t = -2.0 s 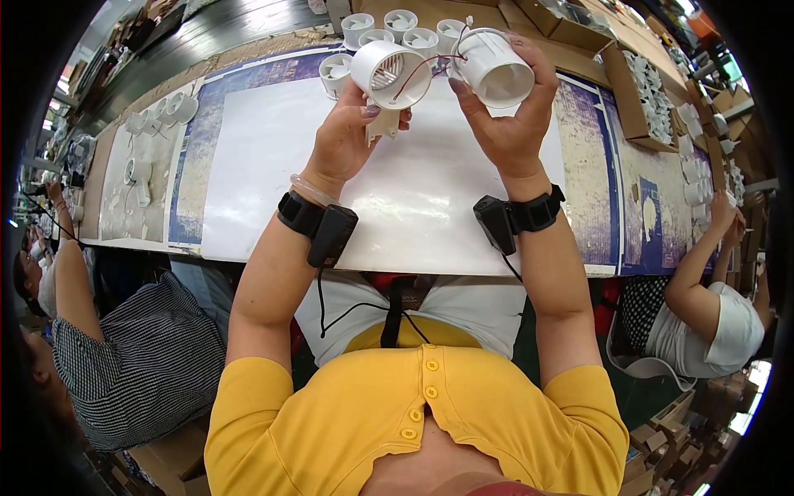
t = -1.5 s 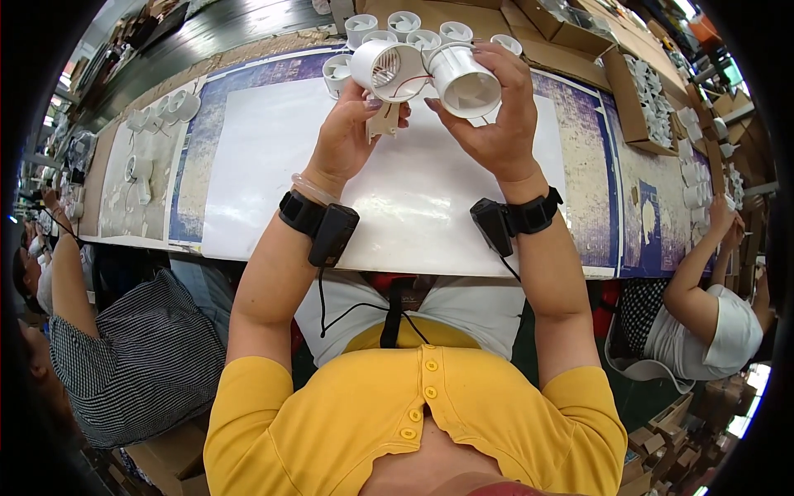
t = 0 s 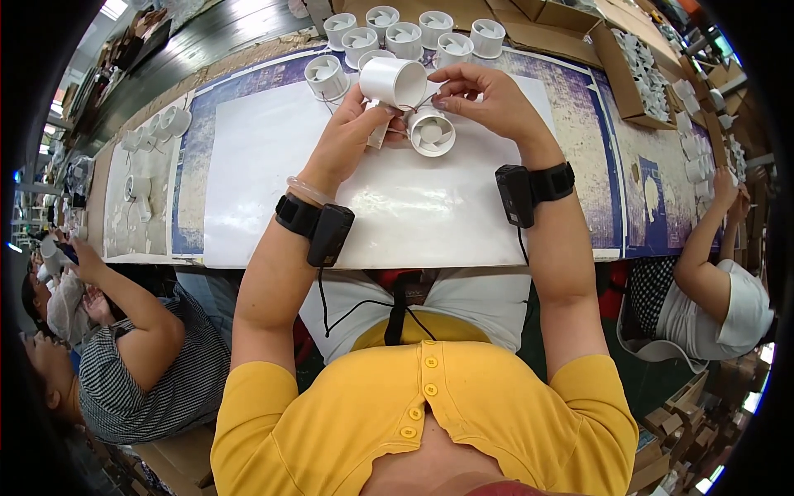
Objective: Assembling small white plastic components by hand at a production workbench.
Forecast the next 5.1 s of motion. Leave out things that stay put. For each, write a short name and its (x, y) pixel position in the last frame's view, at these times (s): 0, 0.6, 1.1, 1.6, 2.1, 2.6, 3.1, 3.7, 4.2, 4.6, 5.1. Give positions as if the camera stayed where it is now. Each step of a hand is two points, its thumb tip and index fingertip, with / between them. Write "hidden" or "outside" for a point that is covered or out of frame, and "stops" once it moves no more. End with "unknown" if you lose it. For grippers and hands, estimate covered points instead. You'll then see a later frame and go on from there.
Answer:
white fan motor insert with wires: (431, 131) (418, 141) (411, 141) (407, 142) (417, 148) (413, 148) (419, 138) (421, 138) (423, 137) (422, 136) (416, 114)
left hand: (389, 106)/(389, 87) (388, 111)/(390, 84) (379, 112)/(383, 80) (380, 107)/(387, 79) (386, 115)/(398, 87) (385, 111)/(397, 83) (386, 106)/(393, 85) (388, 113)/(396, 86) (387, 113)/(396, 87) (385, 111)/(395, 84) (373, 97)/(381, 73)
right hand: (438, 103)/(432, 86) (417, 101)/(412, 89) (406, 106)/(405, 91) (408, 108)/(405, 104) (415, 112)/(405, 103) (412, 114)/(401, 105) (413, 112)/(401, 99) (416, 116)/(405, 106) (416, 117)/(406, 106) (413, 118)/(406, 106) (427, 84)/(421, 74)

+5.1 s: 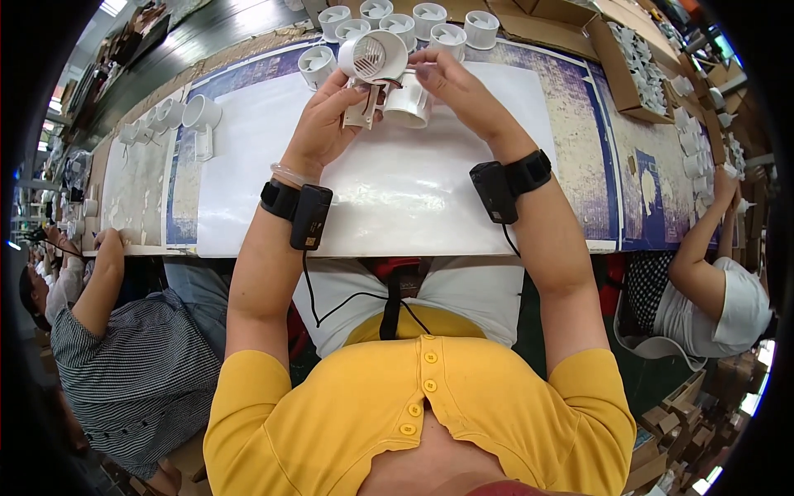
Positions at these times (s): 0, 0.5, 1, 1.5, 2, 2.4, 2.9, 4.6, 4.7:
white fan housing with handle: (371, 66) (382, 85) (410, 102) (408, 102) (408, 102) (406, 102) (404, 102) (398, 125) (398, 124)
white fan motor insert with wires: (407, 102) (435, 76) (432, 79) (427, 73) (421, 73) (413, 72) (408, 70) hidden hidden
left hand: (364, 85)/(372, 62) (379, 101)/(371, 76) (398, 114)/(396, 98) (397, 111)/(387, 94) (392, 108)/(387, 103) (383, 106)/(381, 101) (384, 104)/(380, 100) (372, 75)/(412, 85) (373, 76)/(411, 85)
right hand: (417, 72)/(413, 62) (418, 92)/(415, 55) (422, 95)/(405, 61) (411, 90)/(404, 56) (409, 86)/(395, 53) (402, 87)/(383, 56) (401, 78)/(384, 51) (397, 73)/(370, 75) (396, 74)/(370, 76)

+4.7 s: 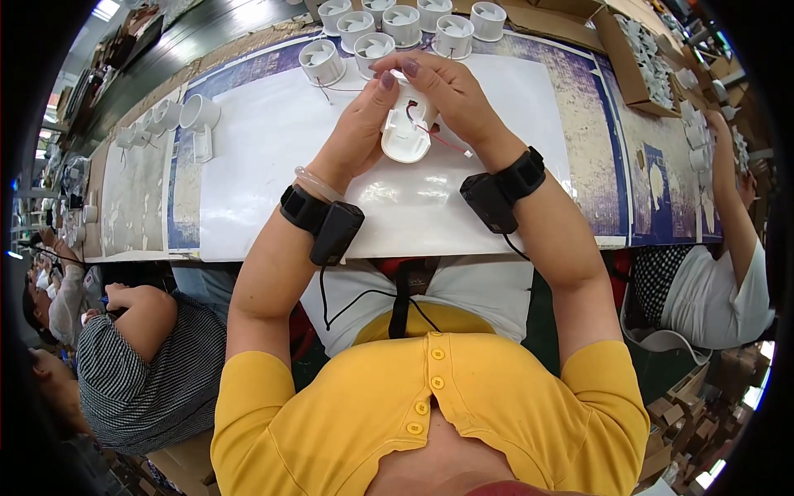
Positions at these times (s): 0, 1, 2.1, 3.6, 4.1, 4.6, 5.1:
white fan housing with handle: (407, 122) (375, 93) (398, 102) (406, 100) (417, 116) (421, 120) (424, 127)
white fan motor insert with wires: hidden (377, 65) (391, 74) (400, 68) (413, 81) (421, 87) (429, 93)
left hand: (380, 72)/(418, 80) (385, 75)/(372, 50) (384, 94)/(383, 54) (419, 129)/(413, 76) (425, 141)/(434, 92) (430, 151)/(433, 86) (429, 150)/(430, 86)
right hand: (404, 69)/(376, 71) (401, 105)/(404, 88) (416, 81)/(409, 97) (446, 67)/(452, 96) (440, 86)/(458, 110) (461, 59)/(476, 91) (452, 57)/(470, 91)

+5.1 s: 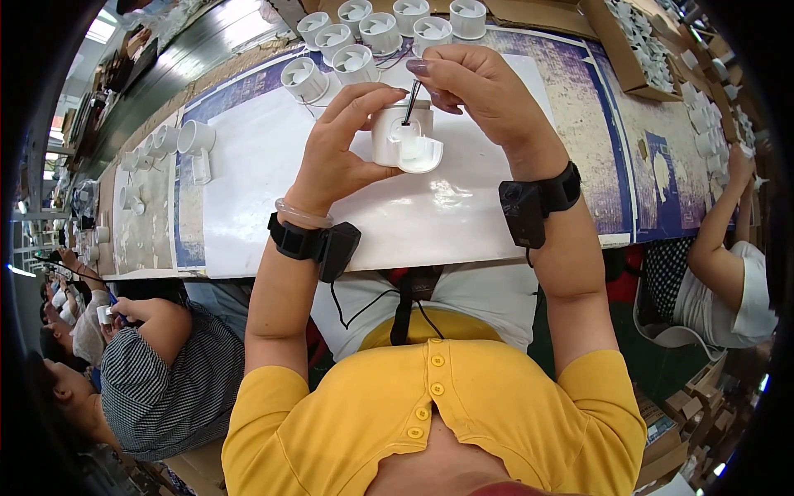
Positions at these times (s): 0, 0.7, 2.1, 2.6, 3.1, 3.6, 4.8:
white fan housing with handle: (403, 138) (398, 139) (369, 126) (397, 144) (392, 130) (389, 126) (398, 129)
white fan motor insert with wires: (402, 104) (389, 106) (366, 92) hidden hidden hidden hidden
left hand: (412, 160)/(405, 96) (423, 175)/(401, 91) (403, 147)/(368, 80) (424, 159)/(388, 92) (413, 147)/(389, 84) (412, 150)/(389, 89) (432, 152)/(361, 63)
right hand: (418, 65)/(442, 98) (410, 63)/(415, 94) (439, 51)/(407, 61) (379, 103)/(377, 95) (397, 73)/(385, 70) (391, 107)/(369, 89) (382, 89)/(366, 98)

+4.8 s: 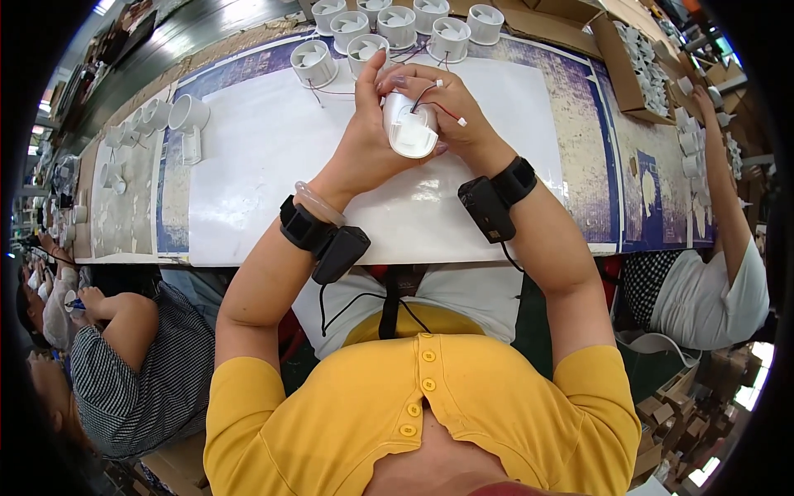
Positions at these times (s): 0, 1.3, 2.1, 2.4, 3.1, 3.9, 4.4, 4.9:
white fan housing with handle: (411, 124) (399, 111) (408, 118) (424, 135) (394, 89) (438, 93) (415, 99) (426, 93)
white fan motor insert with wires: hidden (390, 83) (409, 93) (426, 103) (391, 57) hidden hidden hidden
left hand: (441, 151)/(380, 53) (433, 134)/(391, 66) (433, 141)/(408, 84) (443, 160)/(425, 91) (433, 100)/(386, 42) (400, 66)/(422, 51) (360, 57)/(411, 56) (360, 53)/(409, 59)
right hand: (400, 82)/(382, 90) (407, 74)/(390, 68) (430, 73)/(404, 66) (431, 49)/(406, 61) (436, 53)/(404, 45) (474, 45)/(438, 52) (471, 51)/(425, 57) (476, 49)/(427, 59)

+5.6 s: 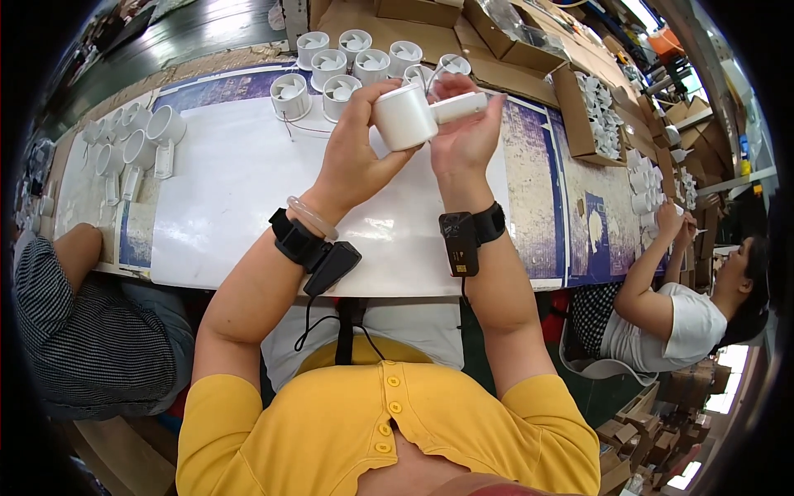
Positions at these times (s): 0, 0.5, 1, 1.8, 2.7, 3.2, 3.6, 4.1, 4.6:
white fan housing with handle: (412, 118) (416, 127) (404, 118) (364, 141) (379, 141) (362, 130) (354, 135) (351, 130) (404, 113)
white fan motor insert with wires: (423, 104) hidden hidden (380, 104) (394, 110) (377, 100) (368, 103) (371, 100) hidden
left hand: (419, 146)/(397, 88) (418, 151)/(396, 95) (400, 141)/(384, 87) (385, 124)/(366, 82) (399, 131)/(379, 97) (353, 111)/(359, 80) (349, 115)/(358, 83) (384, 117)/(360, 92) (414, 135)/(393, 85)
right hand: (506, 91)/(463, 77) (466, 102)/(424, 93) (440, 86)/(413, 80) (410, 111)/(395, 85) (453, 102)/(403, 105) (419, 99)/(382, 100) (388, 122)/(380, 104) (393, 117)/(387, 92) (426, 98)/(409, 80)

